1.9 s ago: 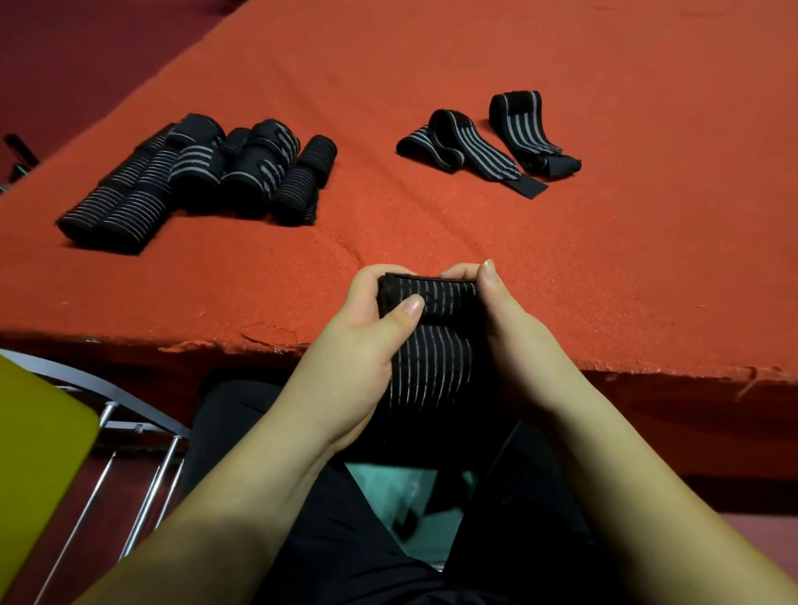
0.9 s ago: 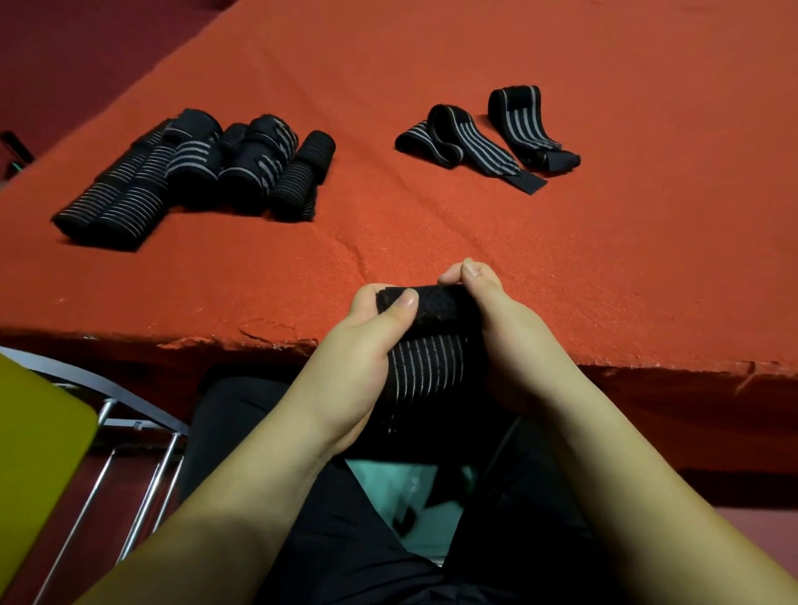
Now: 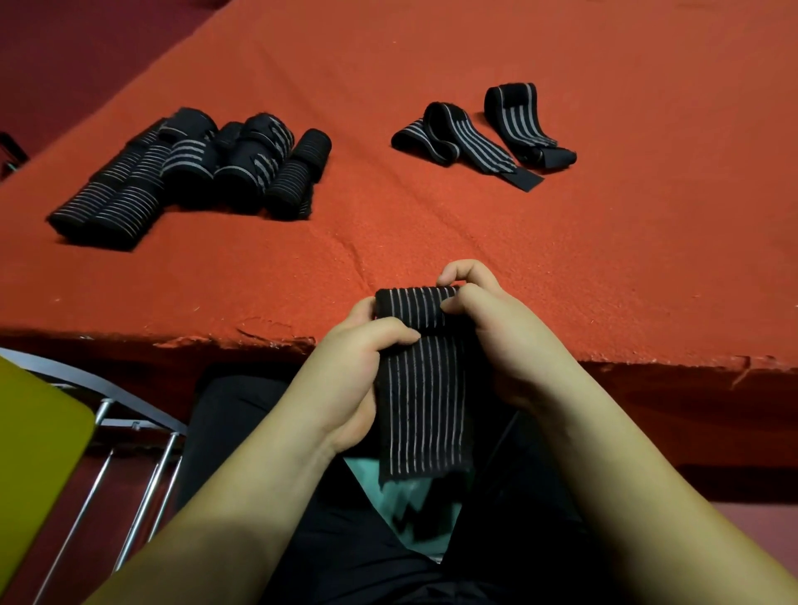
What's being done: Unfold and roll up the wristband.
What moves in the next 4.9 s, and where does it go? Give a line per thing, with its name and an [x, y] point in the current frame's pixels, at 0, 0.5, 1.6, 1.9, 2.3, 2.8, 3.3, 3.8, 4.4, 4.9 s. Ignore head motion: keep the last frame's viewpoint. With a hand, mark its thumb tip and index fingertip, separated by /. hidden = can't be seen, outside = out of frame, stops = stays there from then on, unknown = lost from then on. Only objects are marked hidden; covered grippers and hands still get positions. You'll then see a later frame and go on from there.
black wristband with thin white stripes: [421, 355] [428, 347] [429, 337] [409, 313] [405, 281] [385, 275] [239, 234] [177, 217] [171, 213] [163, 223]
left hand: [416, 330]/[425, 301] [417, 294]/[427, 298] [414, 285]/[419, 281] [394, 283]/[389, 256] [393, 292]/[382, 251] [373, 296]/[371, 277] [229, 246]/[202, 231] [162, 217]/[132, 219] [146, 222]/[130, 219] [448, 198]/[451, 203]
right hand: [444, 308]/[437, 286] [445, 261]/[439, 287] [438, 290]/[436, 276] [427, 310]/[408, 312] [425, 292]/[415, 288] [390, 248]/[368, 258] [242, 214]/[236, 212] [177, 209]/[186, 193] [202, 217]/[185, 207] [489, 196]/[476, 188]

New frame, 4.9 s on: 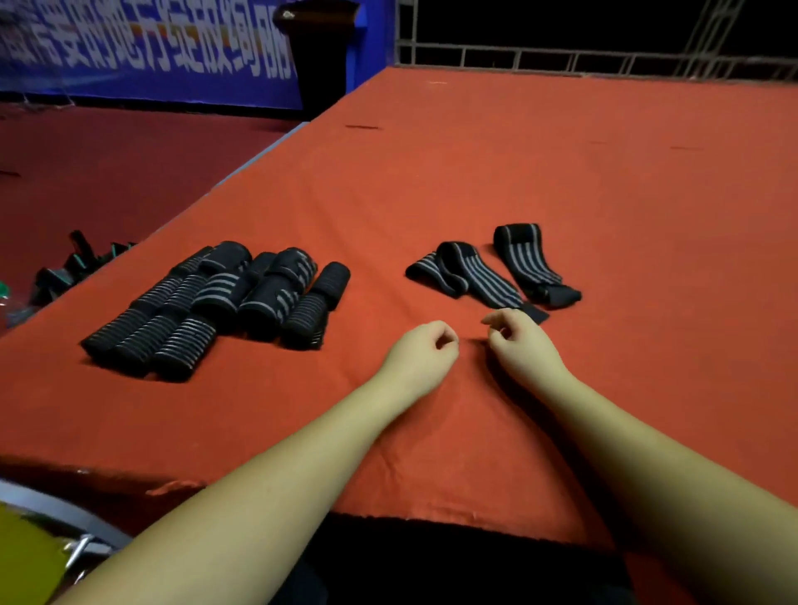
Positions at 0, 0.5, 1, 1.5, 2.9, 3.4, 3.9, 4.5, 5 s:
black wristband with wide grey stripes: [469, 274] [463, 268] [464, 267] [468, 263] [465, 247] [435, 210] [428, 247] [474, 395] [474, 424]
left hand: [452, 342]/[456, 346] [523, 319]/[524, 302] [520, 313]/[524, 306] [539, 309]/[525, 288] [457, 190]/[469, 205] outside [159, 23]/[223, 47] [247, 345]/[267, 380] [282, 383]/[262, 391]
right hand: [494, 337]/[482, 327] [529, 318]/[535, 311] [535, 310]/[539, 304] [533, 283]/[533, 272] [483, 293]/[510, 253] [435, 318]/[434, 304] [588, 353]/[593, 348] [701, 399]/[718, 385] [690, 444]/[732, 414]

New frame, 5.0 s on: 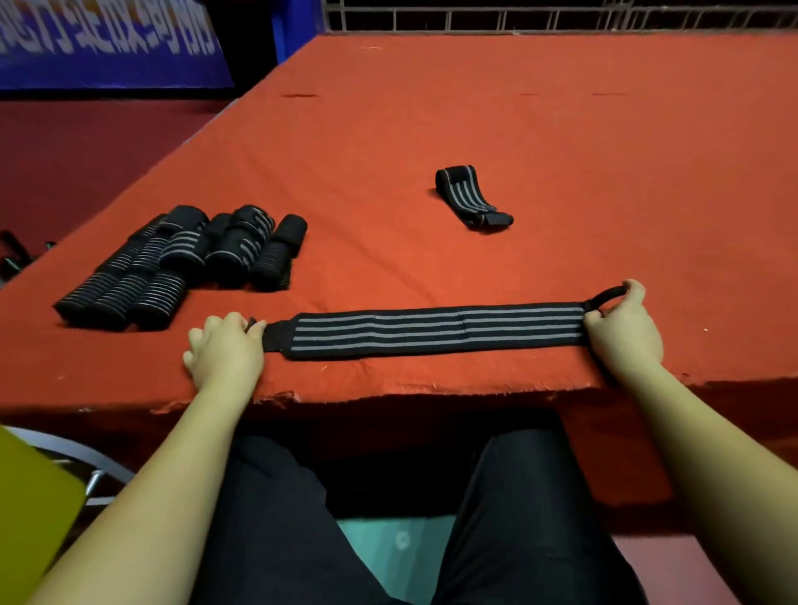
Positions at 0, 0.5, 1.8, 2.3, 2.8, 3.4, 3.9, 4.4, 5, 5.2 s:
black wristband with wide grey stripes: [468, 197] [468, 197] [467, 196] [473, 194] [459, 199] [426, 233] [420, 285] [430, 322] stops
left hand: [257, 317]/[240, 330] [324, 267]/[323, 266] [482, 223]/[492, 213] [477, 203]/[478, 212] [380, 140]/[391, 137] [285, 158]/[295, 156] [217, 253]/[230, 257] [227, 314]/[237, 323] [238, 327]/[240, 336] [244, 336]/[237, 335]
right hand: [597, 315]/[626, 288] [565, 275]/[573, 258] [505, 222]/[513, 221] [492, 216]/[496, 227] [514, 238]/[511, 232] [534, 255]/[537, 249] [597, 247]/[596, 242] [600, 296]/[601, 292] [599, 309]/[603, 308] [593, 314]/[602, 325]

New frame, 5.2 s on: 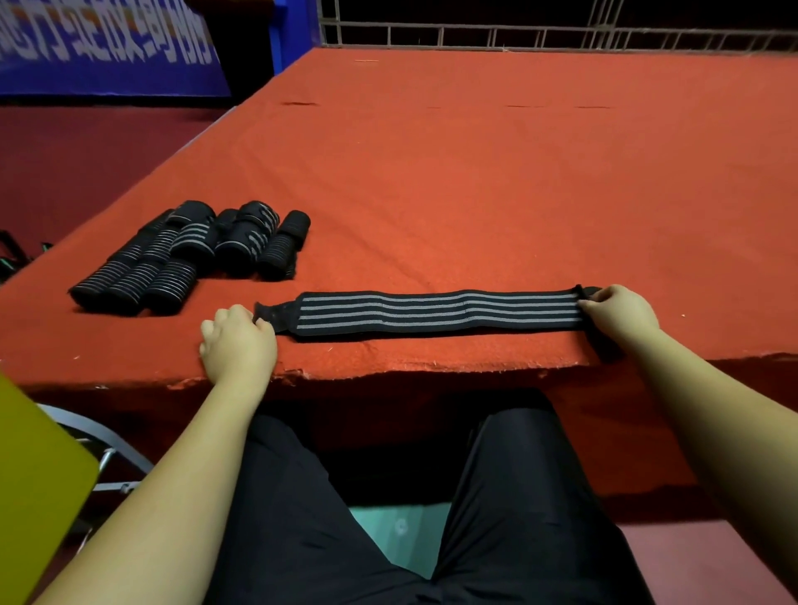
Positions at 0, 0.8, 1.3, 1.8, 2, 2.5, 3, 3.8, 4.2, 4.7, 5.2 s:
black wristband with wide grey stripes: [430, 334] [447, 267] [440, 119] [450, 99] [440, 156] [423, 251] [402, 329] [408, 290] [412, 300] [413, 305] [405, 319]
black wristband with wide grey stripes: [430, 312] [457, 240] [457, 66] [464, 35] [449, 101] [423, 218] [401, 305] [404, 321] [410, 330] [414, 338] [406, 340]
left hand: [254, 320]/[246, 320] [489, 132]/[474, 120] outside outside outside [386, 151]/[409, 117] [373, 260]/[385, 242] [382, 291]/[392, 277] [393, 299]/[398, 281] [394, 308]/[401, 281] [375, 308]/[393, 310]
right hand: [581, 302]/[589, 313] [501, 137]/[493, 128] outside outside outside [437, 148]/[433, 133] [443, 268]/[423, 233] [429, 293]/[418, 259] [424, 316]/[415, 288] [433, 315]/[433, 294] [454, 269]/[420, 309]

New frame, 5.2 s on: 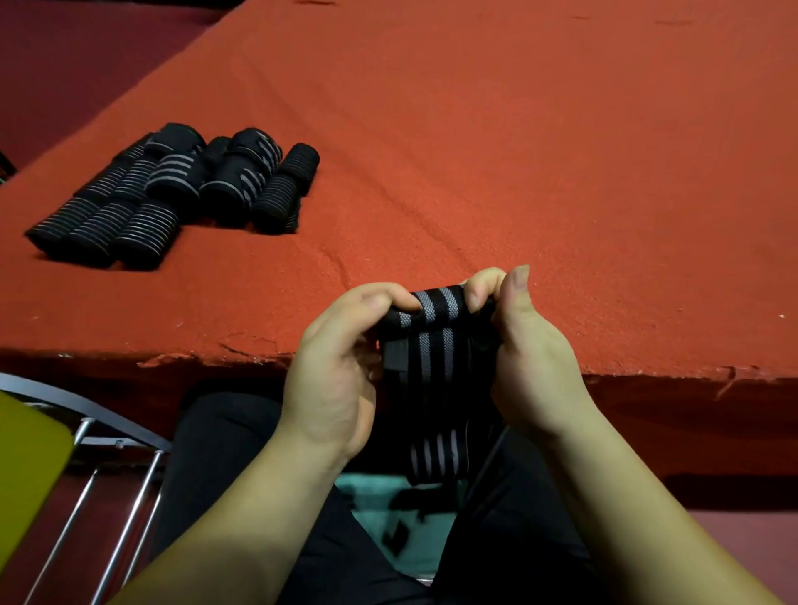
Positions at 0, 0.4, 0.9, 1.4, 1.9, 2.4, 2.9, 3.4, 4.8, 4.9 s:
black wristband with wide grey stripes: [430, 308] [438, 298] [437, 292] [439, 291] [428, 308] [440, 299] [433, 304] [430, 304] stops
left hand: [392, 305]/[419, 313] [427, 293]/[427, 290] [411, 292]/[436, 280] [411, 293]/[425, 265] [408, 313]/[423, 284] [421, 296]/[429, 273] [411, 331]/[423, 289] [402, 290]/[422, 292] [414, 330]/[413, 295] [424, 312]/[417, 295]
right hand: [520, 264]/[456, 309] [492, 267]/[471, 307] [485, 282]/[454, 265] [472, 296]/[444, 269] [474, 289]/[444, 297] [454, 319]/[438, 275] [483, 299]/[461, 301] [461, 301]/[447, 245] [450, 301]/[437, 281] [452, 307]/[440, 280]

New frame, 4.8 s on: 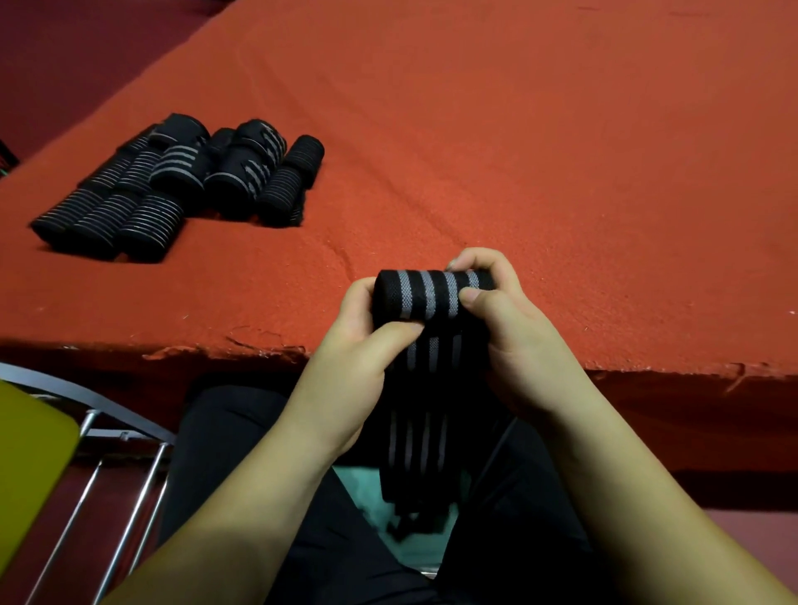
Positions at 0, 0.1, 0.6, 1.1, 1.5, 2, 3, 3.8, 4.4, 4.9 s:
black wristband with wide grey stripes: [434, 294] [436, 295] [429, 298] [436, 296] [430, 314] [435, 308] [427, 311] [418, 326] [425, 321] [406, 334]
black wristband with wide grey stripes: [431, 353] [431, 352] [435, 353] [431, 364] [426, 397] [430, 377] [424, 382] [411, 391] [416, 389] [405, 399]
left hand: [423, 323]/[422, 287] [434, 304]/[425, 287] [425, 308]/[425, 272] [436, 313]/[428, 289] [407, 289]/[429, 294] [423, 323]/[416, 270] [422, 327]/[409, 260] [409, 334]/[410, 297] [411, 325]/[414, 316] [396, 319]/[402, 310]
right hand: [460, 294]/[447, 273] [462, 300]/[451, 273] [472, 253]/[437, 296] [467, 284]/[462, 276] [443, 315]/[455, 285] [463, 289]/[449, 281] [450, 291]/[425, 292] [447, 294]/[415, 300] [447, 317]/[432, 296] [421, 364]/[417, 306]

